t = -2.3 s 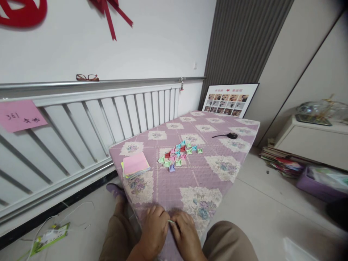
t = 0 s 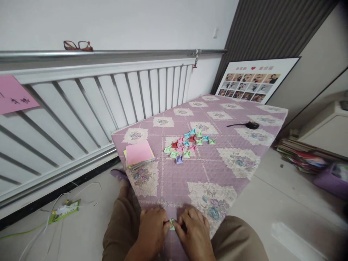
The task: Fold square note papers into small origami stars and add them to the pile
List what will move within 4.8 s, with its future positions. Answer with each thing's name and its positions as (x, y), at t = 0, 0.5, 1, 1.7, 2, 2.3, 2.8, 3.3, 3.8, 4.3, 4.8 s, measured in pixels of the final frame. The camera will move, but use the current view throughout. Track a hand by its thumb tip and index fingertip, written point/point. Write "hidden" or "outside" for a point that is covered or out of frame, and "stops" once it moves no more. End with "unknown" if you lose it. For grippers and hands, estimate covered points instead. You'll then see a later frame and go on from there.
green origami paper: (172, 224) (172, 220) (173, 226) (173, 226) (173, 225) (173, 227) (177, 227) (178, 225) (180, 219) (181, 217) (180, 213)
left hand: (168, 222)/(166, 223) (171, 225)/(167, 222) (166, 225)/(166, 224) (164, 226)/(166, 226) (165, 224)/(168, 224) (165, 226)/(168, 228) (171, 224)/(173, 229) (174, 219)/(177, 224) (170, 218)/(174, 221) (168, 217)/(172, 220) (166, 214)/(170, 215)
right hand: (177, 220)/(181, 225) (179, 221)/(181, 225) (183, 226)/(183, 229) (183, 228)/(182, 227) (180, 228)/(180, 229) (179, 229)/(181, 230) (180, 228)/(180, 230) (181, 221)/(180, 226) (185, 217)/(185, 225) (190, 216)/(189, 221) (192, 212)/(193, 218)

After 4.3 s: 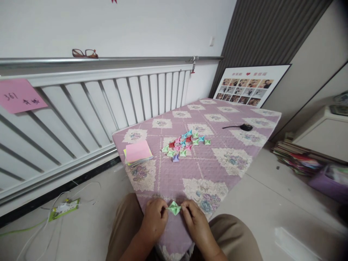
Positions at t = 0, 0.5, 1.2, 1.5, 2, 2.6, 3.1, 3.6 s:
green origami paper: (175, 208) (174, 204) (172, 203) (170, 205) (172, 206) (176, 203) (199, 173) (207, 152)
left hand: (163, 209)/(167, 211) (161, 206)/(165, 207) (163, 206)/(167, 207) (163, 207)/(168, 205) (164, 209)/(170, 203) (166, 205)/(169, 207) (190, 176)/(194, 177) (202, 155)/(204, 156)
right hand: (183, 206)/(182, 211) (185, 203)/(186, 209) (178, 205)/(175, 203) (174, 201)/(172, 202) (180, 203)/(177, 201) (208, 176)/(208, 173) (216, 172)/(214, 171) (217, 172)/(213, 171)

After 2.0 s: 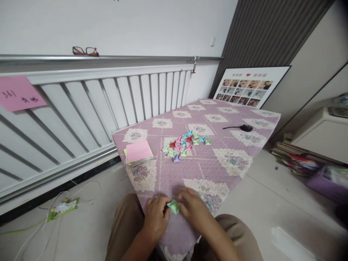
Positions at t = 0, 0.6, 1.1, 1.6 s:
green origami paper: (173, 207) (178, 204) (201, 173) (207, 152)
left hand: (165, 210)/(171, 204) (168, 206)/(171, 208) (191, 177)/(195, 178) (203, 156)/(205, 156)
right hand: (182, 204)/(178, 201) (209, 177)/(209, 174) (218, 173)/(215, 171) (218, 173)/(214, 172)

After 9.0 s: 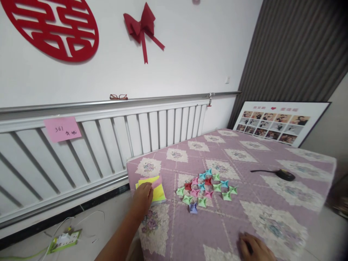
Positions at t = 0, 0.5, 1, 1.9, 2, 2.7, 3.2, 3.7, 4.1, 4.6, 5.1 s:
pink square note paper: (153, 183) (163, 216) outside outside outside outside outside outside outside outside outside

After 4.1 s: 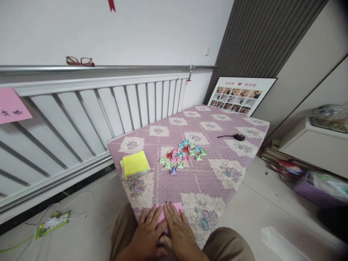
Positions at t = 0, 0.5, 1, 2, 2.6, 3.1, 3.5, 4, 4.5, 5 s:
pink square note paper: (166, 211) (168, 214) (168, 211) (172, 217) stops
left hand: (164, 251)/(168, 218) (152, 234)/(157, 211) (154, 224)/(159, 214) (161, 225)/(163, 230) (165, 218)/(163, 223) (164, 219)/(162, 218) (165, 221)/(172, 210) (170, 227)/(178, 222) (170, 238)/(178, 230) (168, 236)/(177, 230)
right hand: (163, 238)/(163, 208) (181, 223)/(183, 204) (168, 224)/(166, 225) (179, 227)/(178, 228) (178, 219)/(182, 226) (178, 218)/(182, 226) (180, 219)/(181, 217) (182, 221)/(180, 210) (181, 213)/(178, 206) (180, 212)/(179, 207)

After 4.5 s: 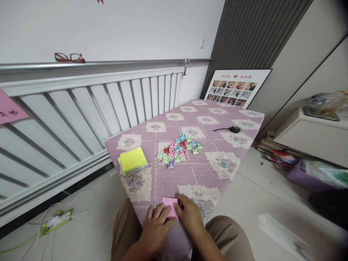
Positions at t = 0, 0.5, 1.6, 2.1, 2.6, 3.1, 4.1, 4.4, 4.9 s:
left hand: (168, 227)/(176, 219) (166, 226)/(175, 219) (153, 224)/(162, 219) (153, 221)/(160, 220) (151, 221)/(154, 224) (151, 215)/(151, 220) (158, 220)/(164, 214) (155, 222)/(162, 215) (155, 223)/(156, 217)
right hand: (178, 203)/(175, 197) (177, 203)/(176, 198) (175, 226)/(171, 222) (172, 223)/(166, 215) (169, 216)/(170, 217) (167, 210)/(169, 210) (171, 208)/(169, 208) (167, 219)/(162, 215) (166, 218)/(164, 213)

